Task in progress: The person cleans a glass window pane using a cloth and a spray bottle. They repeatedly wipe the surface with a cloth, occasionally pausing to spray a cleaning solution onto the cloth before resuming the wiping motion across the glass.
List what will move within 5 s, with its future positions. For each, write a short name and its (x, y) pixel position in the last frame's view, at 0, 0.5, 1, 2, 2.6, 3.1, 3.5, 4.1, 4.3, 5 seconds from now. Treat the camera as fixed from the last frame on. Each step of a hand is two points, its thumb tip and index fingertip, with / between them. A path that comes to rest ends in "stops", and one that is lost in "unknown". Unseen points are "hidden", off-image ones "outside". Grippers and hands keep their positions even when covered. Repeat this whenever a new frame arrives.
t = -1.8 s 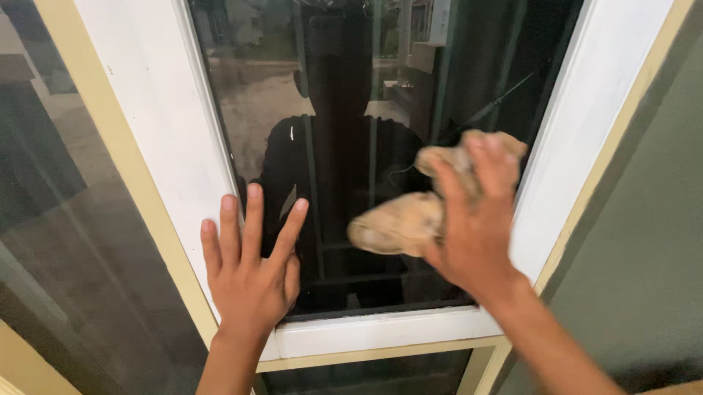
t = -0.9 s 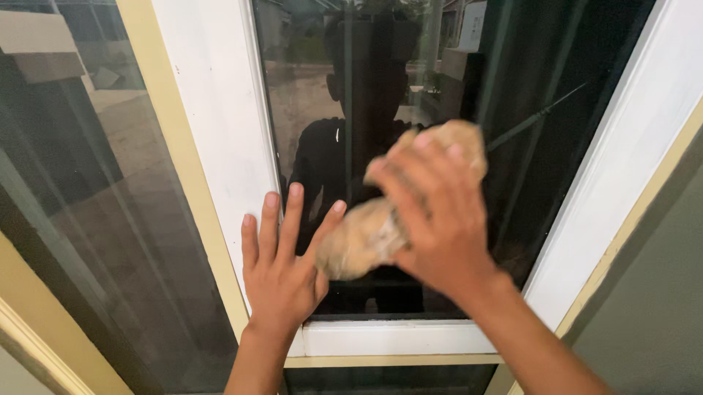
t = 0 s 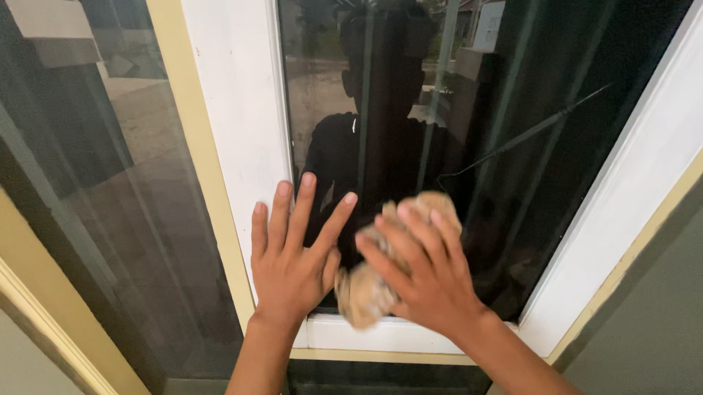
tan cleaning cloth: (393, 260) (472, 181) (429, 282) (508, 222) (448, 295) (443, 205) (465, 261) (416, 231) (441, 247) (416, 211)
left hand: (330, 235)/(348, 196) (320, 236)/(342, 196) (322, 236)/(346, 195) (321, 237)/(344, 198) (326, 236)/(345, 198) (322, 238)/(339, 200) (324, 243)/(341, 208) (350, 214)/(353, 174) (349, 212)/(360, 162) (346, 212)/(359, 169)
right hand: (380, 270)/(367, 237) (420, 200)/(447, 167) (417, 291)/(403, 282) (460, 249)/(467, 226) (433, 309)/(416, 300) (417, 233)/(408, 208) (454, 268)/(431, 258) (402, 256)/(383, 239) (430, 267)/(410, 251) (401, 235)/(390, 224)

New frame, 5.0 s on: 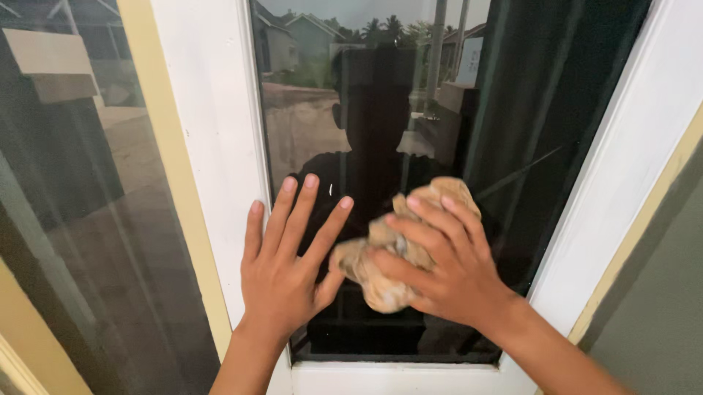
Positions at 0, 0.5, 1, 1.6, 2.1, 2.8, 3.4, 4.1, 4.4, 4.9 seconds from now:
tan cleaning cloth: (404, 244) (468, 136) (455, 237) (388, 202) (484, 139) (484, 214) (436, 255) (401, 249) (415, 290) (406, 253)
left hand: (333, 245)/(345, 202) (330, 245)/(342, 204) (326, 243)/(322, 232) (323, 244)/(322, 234) (325, 243)/(320, 237) (325, 245)/(320, 240) (320, 251)/(323, 244) (324, 250)/(324, 243) (359, 273)/(347, 245) (450, 304)/(448, 249)
right hand: (390, 269)/(378, 257) (419, 181)/(429, 144) (444, 265)/(428, 254) (372, 236)/(362, 214) (440, 193)/(451, 160) (462, 242)/(455, 231) (428, 273)/(412, 264) (385, 278)/(370, 264) (394, 299)/(391, 296) (459, 309)/(460, 248)

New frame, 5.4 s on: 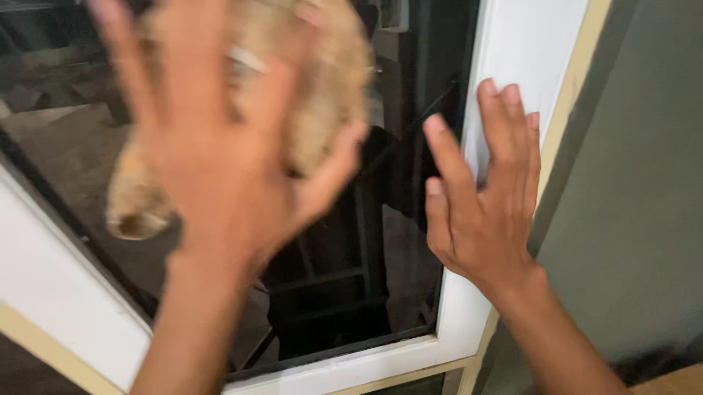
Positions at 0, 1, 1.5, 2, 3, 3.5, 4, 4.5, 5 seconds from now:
tan cleaning cloth: (253, 93) (360, 180) (212, 153) (276, 255) (201, 205) (356, 222) (217, 105) (268, 249) (256, 84)
left hand: (350, 126)/(311, 38) (404, 213)/(419, 170) (280, 192)/(258, 123) (329, 274)/(320, 222) (225, 233)/(251, 200) (375, 243)/(398, 219) (266, 119)/(259, 56) (291, 256)/(303, 232) (293, 105)/(301, 38)
right hand: (434, 176)/(435, 118) (463, 168)/(465, 115) (475, 165)/(441, 123) (477, 174)/(461, 122) (477, 178)/(456, 133) (474, 172)/(473, 145) (478, 174)/(466, 142) (472, 163)/(483, 137) (475, 163)/(481, 147)

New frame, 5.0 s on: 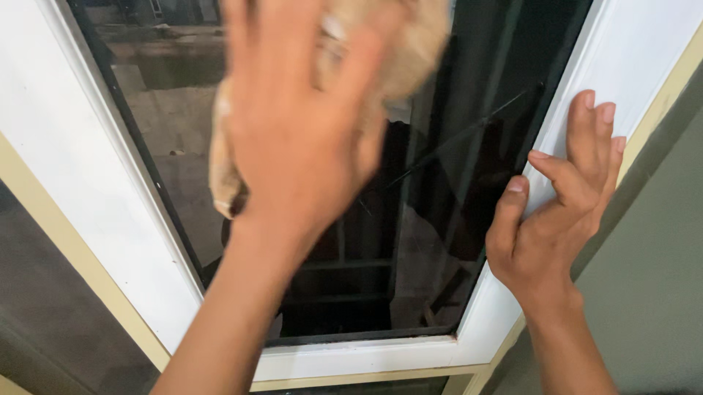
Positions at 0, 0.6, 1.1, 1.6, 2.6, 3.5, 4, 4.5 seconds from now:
tan cleaning cloth: (335, 71) (293, 198) (268, 173) (336, 196) outside (315, 25) outside (394, 82)
left hand: (363, 96)/(388, 31) (314, 206)/(324, 178) (303, 180)/(306, 145) (364, 215)/(378, 176) (191, 9)/outside (250, 69)/outside (234, 62)/outside (230, 69)/outside
right hand: (528, 172)/(540, 157) (526, 159)/(534, 137) (475, 298)/(495, 288) (417, 319)/(457, 295) (323, 69)/outside (292, 85)/outside (371, 3)/outside (365, 127)/(365, 60)

